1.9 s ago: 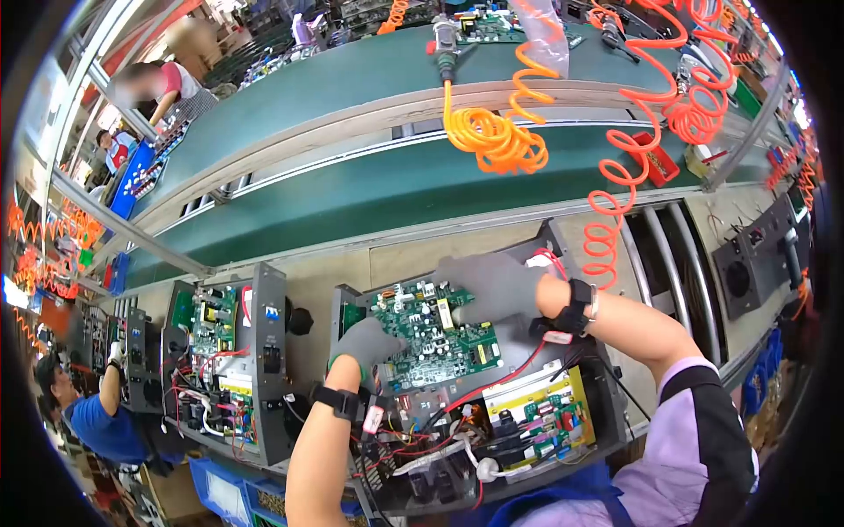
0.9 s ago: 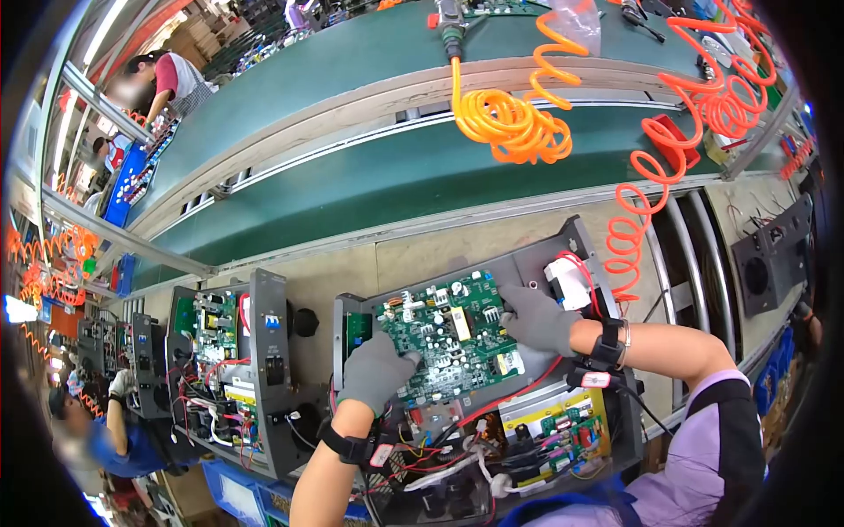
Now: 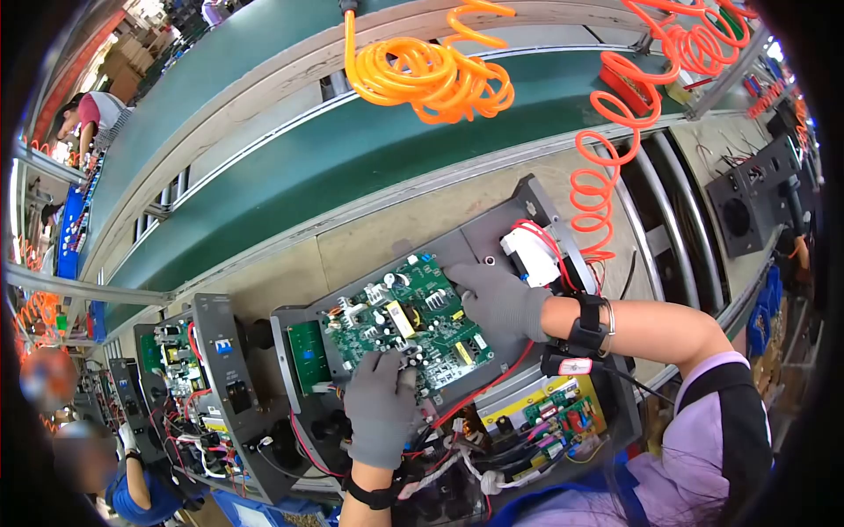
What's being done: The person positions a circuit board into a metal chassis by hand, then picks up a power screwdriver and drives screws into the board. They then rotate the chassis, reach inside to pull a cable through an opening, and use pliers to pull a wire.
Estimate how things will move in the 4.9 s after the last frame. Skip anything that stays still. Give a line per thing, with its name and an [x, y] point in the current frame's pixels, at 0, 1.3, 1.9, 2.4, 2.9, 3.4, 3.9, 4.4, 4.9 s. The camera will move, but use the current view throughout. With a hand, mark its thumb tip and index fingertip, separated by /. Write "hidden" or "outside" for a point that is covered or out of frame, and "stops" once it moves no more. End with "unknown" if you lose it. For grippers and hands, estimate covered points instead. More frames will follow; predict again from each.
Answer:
green circuit board: [405, 328] [392, 337] [390, 336] [391, 339] [376, 341] [369, 332] [395, 339] stops
pinkish insulating sheet: hidden hidden hidden hidden [410, 343] [432, 348] hidden hidden hidden
left hand: [409, 372]/[398, 360] [404, 375]/[396, 367] [401, 373]/[392, 364] [403, 378]/[393, 369] [386, 379]/[376, 365] [359, 381]/[351, 370] [401, 380]/[396, 364] stops
right hand: [466, 296]/[442, 275] [464, 302]/[436, 286] [462, 305]/[436, 287] [463, 305]/[437, 287] [461, 307]/[435, 288] [464, 305]/[439, 285] [459, 307]/[439, 288] stops

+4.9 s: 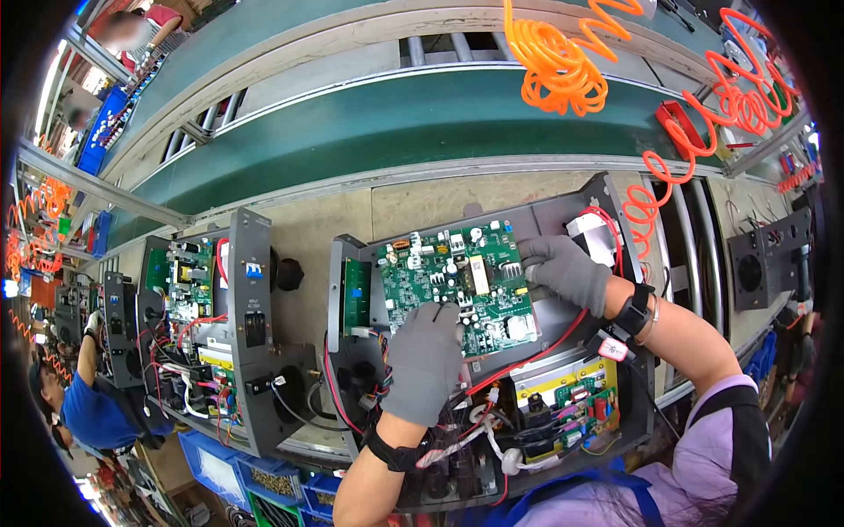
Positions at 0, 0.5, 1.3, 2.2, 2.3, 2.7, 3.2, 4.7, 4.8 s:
left hand: [456, 333]/[454, 313] [454, 331]/[453, 311] [453, 333]/[450, 314] [452, 330]/[449, 313] [452, 331]/[448, 314] [451, 327]/[447, 308] [438, 321]/[433, 304] [457, 336]/[453, 319] [456, 336]/[453, 319]

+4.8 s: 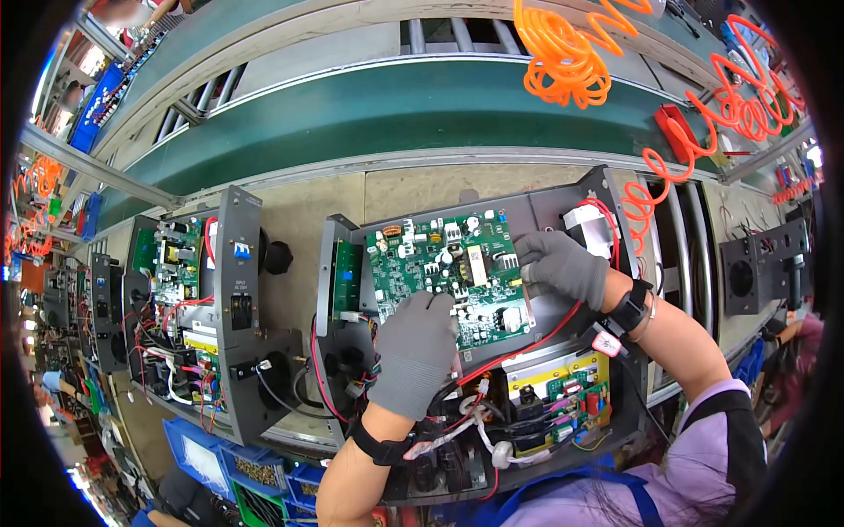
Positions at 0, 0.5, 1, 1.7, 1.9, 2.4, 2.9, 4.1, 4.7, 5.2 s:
green circuit board: [448, 282] [449, 276] [445, 281] [447, 275] [447, 275] [433, 250] [448, 265] [451, 275] stops
left hand: [450, 323]/[447, 305] [448, 317]/[444, 302] [442, 319]/[442, 301] [447, 315]/[444, 298] [446, 315]/[443, 298] [417, 290]/[405, 274] [429, 302]/[420, 283] [444, 320]/[447, 305] stops
right hand: [524, 275]/[507, 259] [522, 275]/[506, 261] [522, 275]/[506, 261] [523, 276]/[508, 262] [522, 274]/[507, 262] [521, 275]/[513, 265] [512, 275]/[512, 267] [525, 274]/[506, 262] [507, 275]/[502, 260] [497, 279]/[504, 252]

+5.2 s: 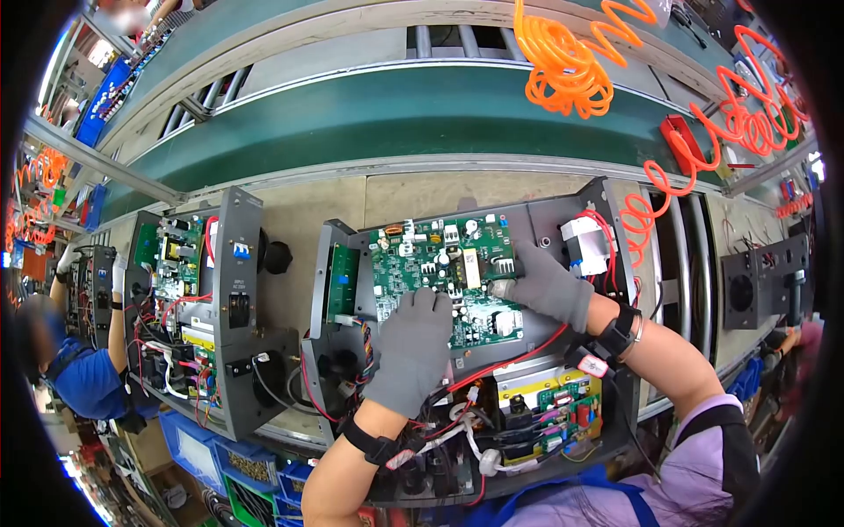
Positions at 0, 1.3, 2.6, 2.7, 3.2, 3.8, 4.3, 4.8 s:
green circuit board: [446, 282] [446, 283] [448, 294] [445, 293] [445, 296] [436, 303] [432, 297] [442, 303]
left hand: [435, 328]/[439, 307] [442, 326]/[440, 311] [436, 325]/[438, 314] [436, 327]/[438, 314] [436, 331]/[439, 315] [430, 339]/[426, 315] [313, 503]/[302, 499] [316, 486]/[316, 486]
right hand: [491, 288]/[500, 261] [492, 289]/[496, 261] [512, 361]/[525, 264] [514, 358]/[522, 267] [516, 354]/[517, 276] [518, 344]/[512, 273] [513, 352]/[502, 289] [520, 346]/[517, 297]

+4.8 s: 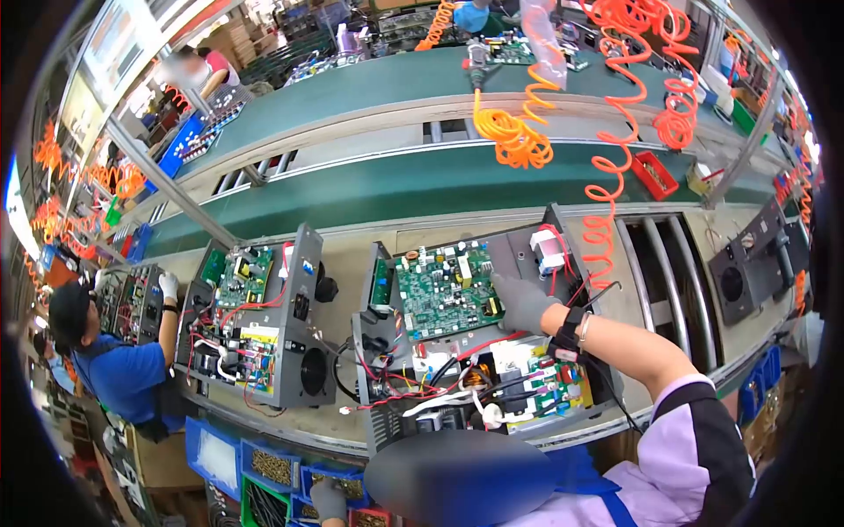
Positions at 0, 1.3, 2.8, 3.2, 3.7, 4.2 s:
left hand: [337, 483]/[336, 485] [457, 307]/[446, 296] stops
right hand: [505, 319]/[498, 285] [509, 304]/[501, 281] [503, 316]/[501, 284] [491, 295]/[500, 274] [485, 289]/[490, 271] [483, 290]/[492, 279]

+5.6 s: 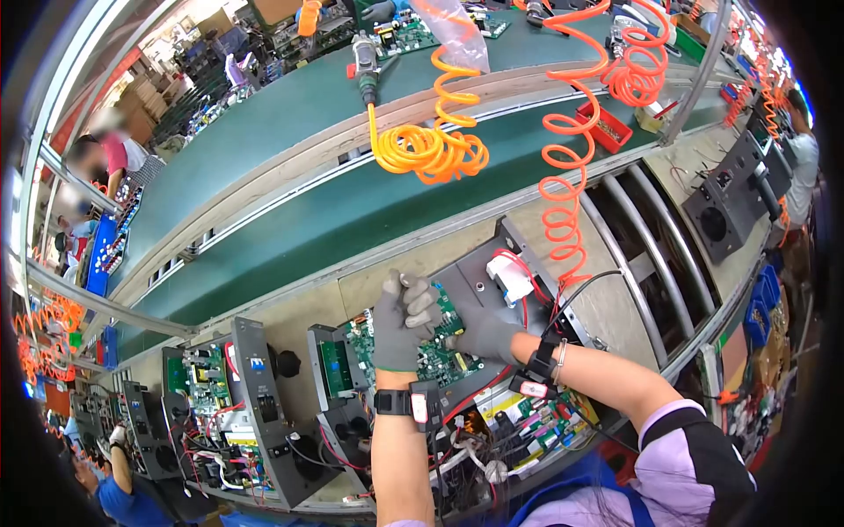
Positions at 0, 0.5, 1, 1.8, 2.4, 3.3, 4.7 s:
orange power screwdriver: hidden hidden [758, 382] [731, 394] hidden [459, 323] [425, 384]
left hand: [388, 274]/[403, 284] [400, 284]/[408, 271] [427, 284]/[424, 267] [429, 288]/[430, 259] [407, 275]/[422, 268] [398, 272]/[413, 276] [373, 264]/[417, 270]
right hand: [449, 341]/[454, 320] [460, 346]/[470, 319] [706, 356]/[713, 343] [736, 395]/[739, 387] unknown

